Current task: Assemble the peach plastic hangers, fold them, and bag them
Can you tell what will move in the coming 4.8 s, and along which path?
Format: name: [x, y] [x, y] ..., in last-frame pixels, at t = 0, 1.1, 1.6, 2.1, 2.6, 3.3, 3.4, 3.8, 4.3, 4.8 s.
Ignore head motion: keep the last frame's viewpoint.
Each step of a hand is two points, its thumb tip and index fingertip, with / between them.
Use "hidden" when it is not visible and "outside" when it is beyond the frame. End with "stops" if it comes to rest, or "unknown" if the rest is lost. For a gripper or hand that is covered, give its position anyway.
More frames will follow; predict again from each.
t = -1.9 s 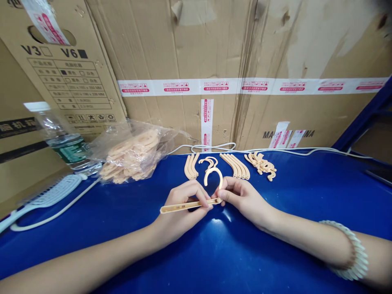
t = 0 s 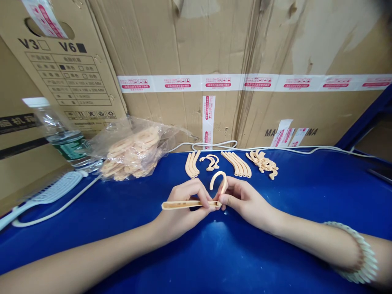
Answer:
peach plastic hanger arm: [187, 203] [186, 179] [183, 179] [184, 179] [184, 179] [190, 183] [190, 184] [191, 181] [191, 180] [187, 180]
peach plastic hanger hook: [222, 174] [211, 165] [209, 164] [205, 167] [204, 173] [206, 179] [206, 180] [208, 183] [211, 182] [223, 168]
peach plastic hanger arm: [232, 162] [232, 162] [232, 162] [231, 160] hidden [232, 167] hidden hidden [241, 172] hidden
left hand: [217, 204]/[207, 212] [213, 196]/[206, 191] [213, 193]/[205, 188] [214, 193]/[204, 188] [214, 193]/[206, 188] [216, 206]/[207, 184] [217, 207]/[207, 185] [217, 204]/[204, 189] [217, 205]/[204, 191] [217, 196]/[204, 192]
right hand: [213, 198]/[221, 199] [231, 180]/[224, 178] [235, 172]/[230, 175] [242, 173]/[235, 177] [240, 167]/[233, 163] [226, 193]/[223, 171] [224, 193]/[222, 180] [221, 199]/[219, 188] [219, 202]/[220, 194] [215, 201]/[222, 195]

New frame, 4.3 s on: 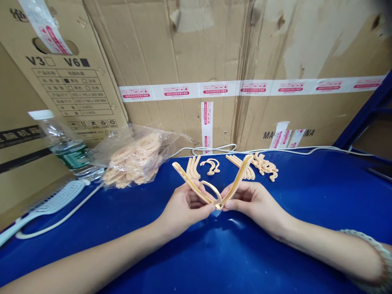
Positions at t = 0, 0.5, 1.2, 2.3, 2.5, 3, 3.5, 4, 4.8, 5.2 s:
peach plastic hanger arm: [192, 185] [188, 187] [206, 198] [199, 209] [200, 210] [199, 205] [202, 209] [204, 205] [201, 202] [201, 202]
peach plastic hanger hook: [212, 187] [224, 172] [225, 166] [217, 174] [218, 176] [217, 175] [220, 177] [218, 176] stops
peach plastic hanger arm: [238, 180] [242, 182] [244, 192] [243, 197] [243, 198] [243, 195] [246, 198] [247, 197] stops
left hand: [219, 209]/[205, 196] [218, 200]/[205, 197] [194, 195]/[188, 191] [185, 206]/[182, 209] [185, 208]/[183, 211] [187, 203]/[184, 206] [190, 208]/[184, 207] [185, 209]/[179, 206] [188, 193]/[182, 193] [188, 187]/[181, 190]
right hand: [221, 206]/[221, 198] [216, 205]/[223, 199] [257, 192]/[256, 188] [256, 195]/[254, 193] [256, 198]/[256, 196] [255, 196]/[254, 196] [261, 201]/[259, 197] [270, 200]/[268, 196] [270, 177]/[277, 177] [271, 161]/[272, 159]

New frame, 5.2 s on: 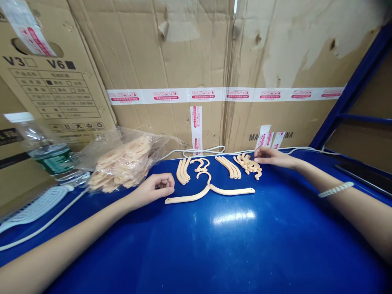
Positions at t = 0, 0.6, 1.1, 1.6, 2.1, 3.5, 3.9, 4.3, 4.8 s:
peach plastic hanger arm: [178, 171] [178, 171] [179, 171] [174, 174] [171, 173] [156, 168] [178, 196] [180, 215] [178, 211]
peach plastic hanger hook: [206, 159] [206, 159] [206, 159] [206, 159] [201, 159] [209, 149] [234, 163] [220, 174] [226, 182]
left hand: [177, 188]/[170, 192] [174, 181]/[182, 177] [175, 183]/[184, 178] [173, 183]/[183, 182] [174, 182]/[181, 184] [169, 175]/[163, 175] [198, 206]/[183, 193] [205, 218]/[189, 227] [202, 214]/[187, 222]
right hand: [254, 161]/[256, 159] [249, 150]/[255, 154] [229, 174]/[225, 175] [222, 170]/[218, 173] [207, 165]/[203, 170] [214, 156]/[208, 145] [228, 173]/[218, 163] [221, 191]/[219, 195] [215, 215]/[216, 209]

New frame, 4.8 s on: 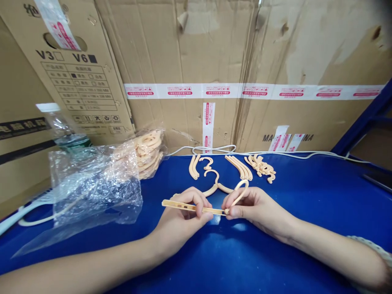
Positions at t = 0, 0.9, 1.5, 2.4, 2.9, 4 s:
peach plastic hanger arm: [191, 207] [192, 226] [192, 222] [193, 227] [194, 227] [193, 222]
peach plastic hanger hook: [244, 183] [236, 180] [237, 179] [236, 178] [232, 182] [232, 185]
left hand: [213, 213]/[198, 220] [213, 218]/[203, 236] [213, 215]/[203, 234] [213, 217]/[204, 235] [213, 218]/[205, 235] [217, 221]/[202, 234]
right hand: [227, 216]/[227, 209] [227, 211]/[226, 204] [228, 208]/[227, 209] [230, 204]/[228, 206] [226, 209]/[227, 212] [220, 214]/[228, 213]

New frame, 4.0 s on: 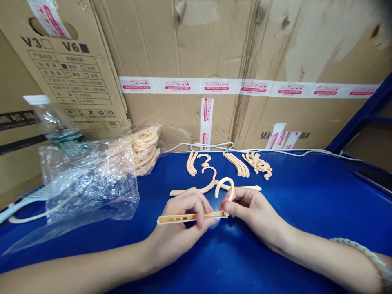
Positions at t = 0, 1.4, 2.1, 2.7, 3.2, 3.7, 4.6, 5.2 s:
peach plastic hanger arm: [190, 217] [188, 192] [187, 189] [186, 185] [187, 186] [189, 189] [191, 189] [178, 169]
peach plastic hanger hook: [229, 180] [209, 175] [209, 174] [204, 175] [201, 187] [205, 195] [212, 181] [216, 144]
peach plastic hanger arm: [234, 163] [234, 163] [238, 160] [226, 175] [230, 173] [235, 183] [234, 186] [241, 178]
left hand: [214, 217]/[198, 229] [218, 207]/[200, 199] [218, 206]/[198, 196] [215, 202]/[199, 193] [213, 203]/[202, 195] [218, 211]/[206, 200] [215, 213]/[205, 203] [196, 169]/[188, 169]
right hand: [217, 209]/[224, 209] [233, 174]/[228, 171] [243, 161]/[236, 162] [242, 179]/[237, 177] [233, 191]/[234, 173] [223, 207]/[221, 197] [221, 218]/[227, 209] [251, 181]/[252, 177]

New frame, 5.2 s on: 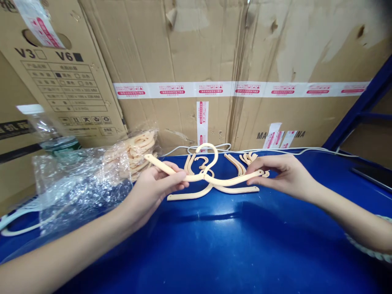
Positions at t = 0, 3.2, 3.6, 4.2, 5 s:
peach plastic hanger arm: [175, 173] [190, 205] stops
peach plastic hanger hook: [212, 147] [213, 176] stops
peach plastic hanger arm: [236, 180] [236, 200] stops
right hand: [248, 183]/[249, 179] [249, 202]/[256, 202] [249, 201]/[256, 202] [248, 203]/[251, 199] [198, 169]/[197, 165]

